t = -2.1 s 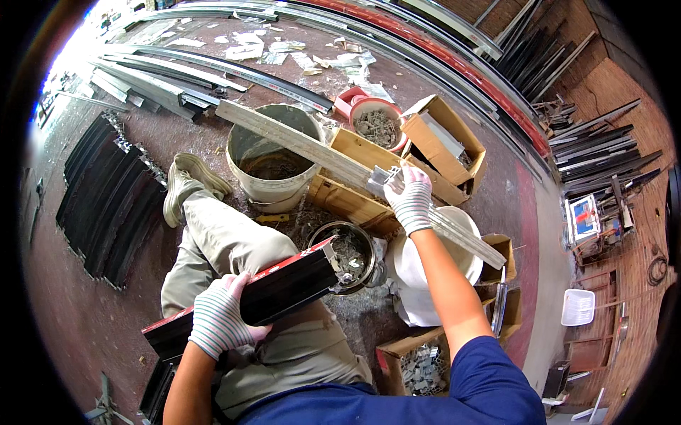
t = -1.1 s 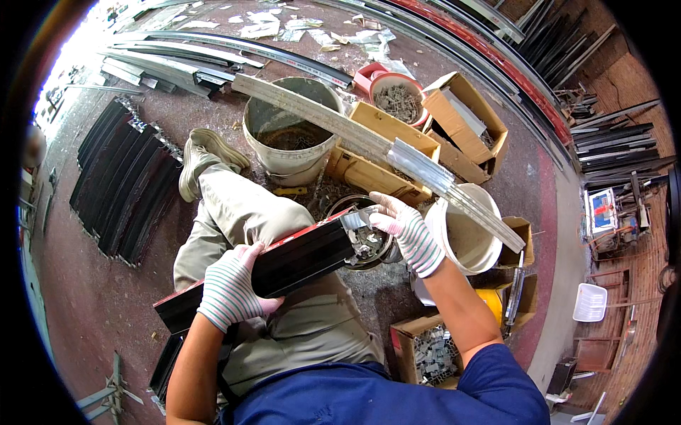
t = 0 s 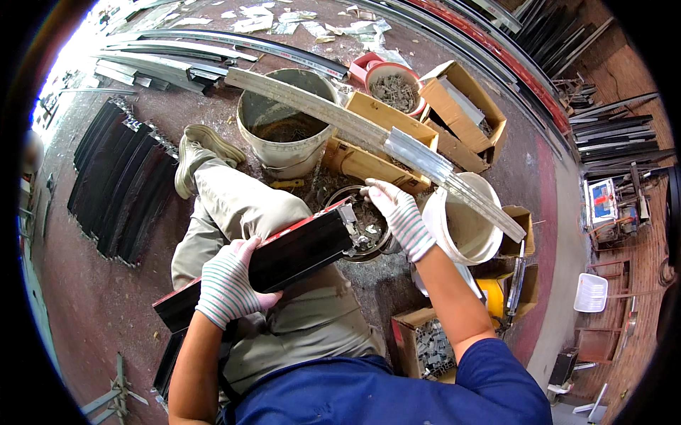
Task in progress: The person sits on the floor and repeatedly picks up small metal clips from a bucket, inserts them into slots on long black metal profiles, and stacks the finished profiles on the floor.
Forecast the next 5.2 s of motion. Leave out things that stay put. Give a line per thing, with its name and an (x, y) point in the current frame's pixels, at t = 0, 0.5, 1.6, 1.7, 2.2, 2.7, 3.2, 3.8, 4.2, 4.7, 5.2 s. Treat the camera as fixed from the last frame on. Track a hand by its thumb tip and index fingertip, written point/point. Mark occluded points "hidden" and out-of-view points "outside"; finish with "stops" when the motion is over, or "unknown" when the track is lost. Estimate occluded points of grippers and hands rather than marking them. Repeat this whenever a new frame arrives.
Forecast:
black metal profile with red stripe: (260, 270) (265, 265) (269, 262) (270, 263) (272, 242) (272, 241) (270, 241) (267, 241) (266, 247) (252, 273) (124, 243)
left hand: (274, 295)/(258, 239) (275, 295)/(260, 238) (274, 295)/(258, 237) (273, 295)/(259, 238) (266, 289)/(254, 235) (264, 288)/(250, 234) (265, 288)/(249, 233) (256, 281)/(248, 234) (263, 289)/(253, 235) (279, 271)/(256, 249) (121, 228)/(114, 230)
right hand: (368, 194)/(364, 185) (361, 235)/(365, 228) (358, 230)/(358, 226) (361, 227)/(360, 221) (354, 194)/(350, 188) (346, 195)/(343, 188) (342, 198)/(339, 190) (337, 200)/(327, 197) (349, 219)/(332, 193) (366, 261)/(370, 240) (384, 233)/(387, 212)

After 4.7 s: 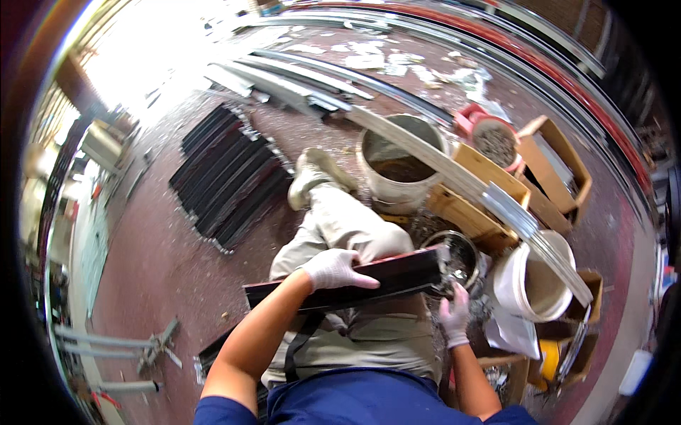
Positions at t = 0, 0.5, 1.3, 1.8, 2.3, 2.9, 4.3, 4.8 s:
black metal profile with red stripe: (349, 284) (237, 229) (306, 257) (350, 282) (360, 285) (357, 287) (356, 282) (357, 282)
left hand: (374, 287)/(357, 266) (240, 216)/(228, 215) (282, 266)/(297, 264) (329, 293)/(330, 285) (334, 270)/(323, 269) (328, 272)/(320, 271) (338, 268)/(324, 272) (338, 269)/(323, 273)
right hand: (447, 299)/(455, 281) (468, 277)/(474, 258) (363, 288)/(356, 266) (358, 298)/(358, 286) (454, 273)/(458, 268) (446, 275)/(448, 274) (431, 250)/(429, 242) (430, 249)/(428, 243)

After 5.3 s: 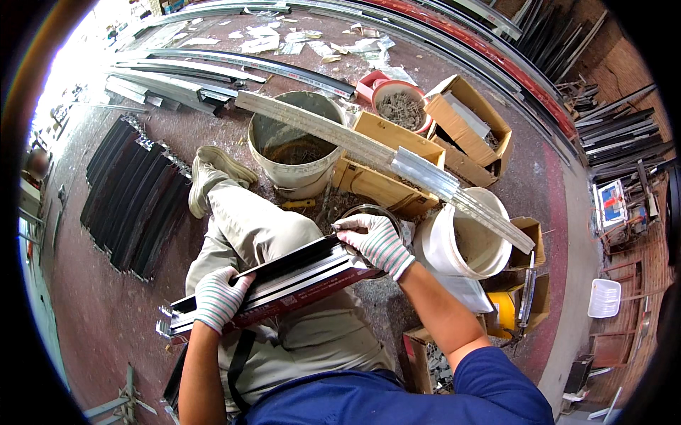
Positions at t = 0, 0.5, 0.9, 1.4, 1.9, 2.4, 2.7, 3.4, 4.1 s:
black metal profile with red stripe: (272, 284) (273, 287) (276, 286) (274, 286) (274, 287) (274, 286) (268, 289) (271, 299) (271, 299)
small silver metal clip: hidden hidden hidden hidden (450, 190) (456, 188) (405, 206) (370, 246) (361, 246)
left hand: (249, 275)/(237, 282) (254, 276)/(240, 282) (256, 274)/(242, 279) (254, 274)/(240, 282) (254, 274)/(240, 280) (253, 274)/(240, 280) (257, 278)/(239, 282) (254, 293)/(237, 293) (254, 292)/(236, 292)
right hand: (339, 235)/(334, 228) (342, 237)/(333, 230) (337, 242)/(327, 235) (417, 173)/(421, 165) (445, 201)/(456, 179) (449, 199)/(463, 180) (417, 215)/(417, 204) (387, 239)/(377, 240) (375, 242)/(364, 242)

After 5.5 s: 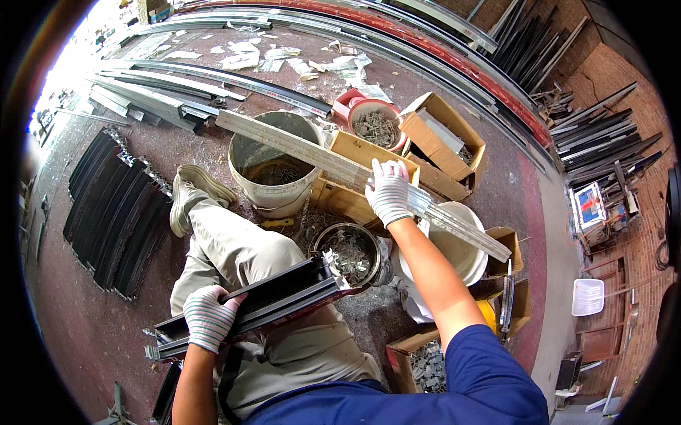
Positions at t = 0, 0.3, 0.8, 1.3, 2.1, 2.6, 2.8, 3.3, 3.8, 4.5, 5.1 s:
black metal profile with red stripe: (251, 306) (249, 307) (253, 310) (256, 311) (257, 309) (264, 305) (265, 302) (264, 298) (269, 303) stops
small silver metal clip: hidden (400, 180) (359, 261) (356, 282) (342, 281) hidden hidden hidden hidden hidden hidden
right hand: (368, 186)/(376, 159) (397, 186)/(410, 161) (373, 250)/(367, 234) (365, 273)/(364, 256) (375, 263)/(359, 255) (352, 270)/(356, 262) (346, 269)/(351, 260) (350, 261)/(351, 256) (358, 281)/(354, 279) (363, 284)/(356, 283) (357, 289)/(352, 284)

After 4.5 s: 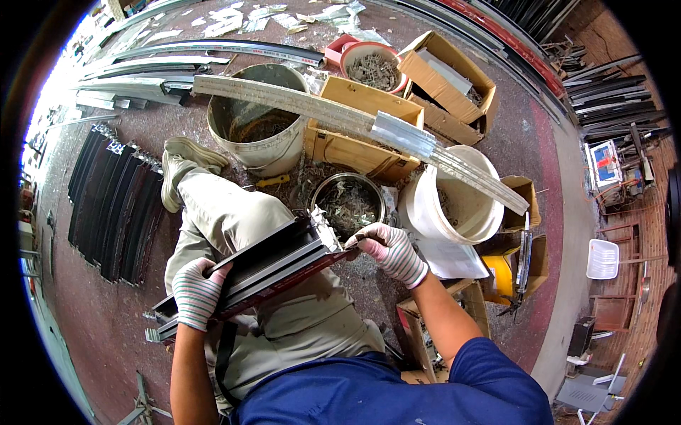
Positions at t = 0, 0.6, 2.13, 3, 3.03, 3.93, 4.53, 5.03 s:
black metal profile with red stripe: (251, 276) (251, 276) (123, 373) (212, 385) (212, 385) (214, 390) (197, 387) (197, 387)
left hand: (226, 265)/(214, 271) (227, 265)/(214, 271) (134, 335)/(143, 345) (203, 373)/(216, 378) (203, 373)/(216, 378) (209, 377)/(221, 387) (161, 281)/(146, 278) (154, 247)/(147, 246)
right hand: (359, 243)/(353, 242) (353, 249)/(348, 244) (327, 209)/(326, 183) (305, 192)/(305, 164) (305, 192)/(305, 164) (309, 194)/(307, 168) (302, 214)/(306, 178) (297, 220)/(307, 182)

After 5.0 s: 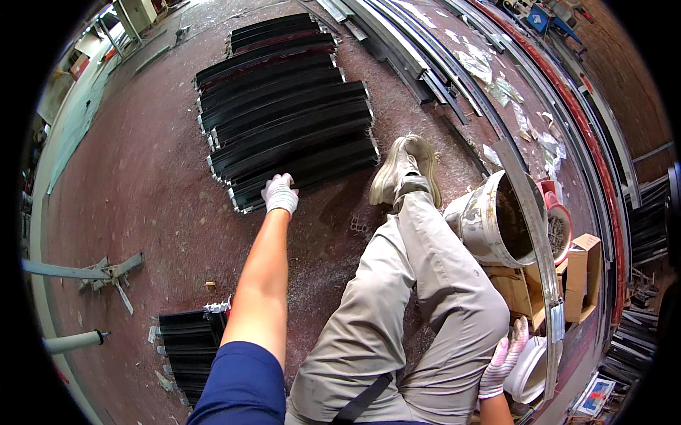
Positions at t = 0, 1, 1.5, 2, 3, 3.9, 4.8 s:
black metal profile with red stripe: (309, 176) (197, 200) (424, 329) (438, 342) (433, 346) (441, 352) (452, 358)
left hand: (295, 192)/(289, 183) (227, 250)/(218, 227) (376, 352)/(375, 348) (399, 363)/(409, 362) (402, 365)/(408, 364) (412, 371)/(414, 368) (420, 373)/(419, 368)
right hand: (504, 340)/(524, 320) (492, 332)/(504, 323) (461, 332)/(466, 328) (449, 326)/(450, 322) (482, 329)/(482, 325) (501, 378)/(507, 375) (495, 376)/(502, 371)

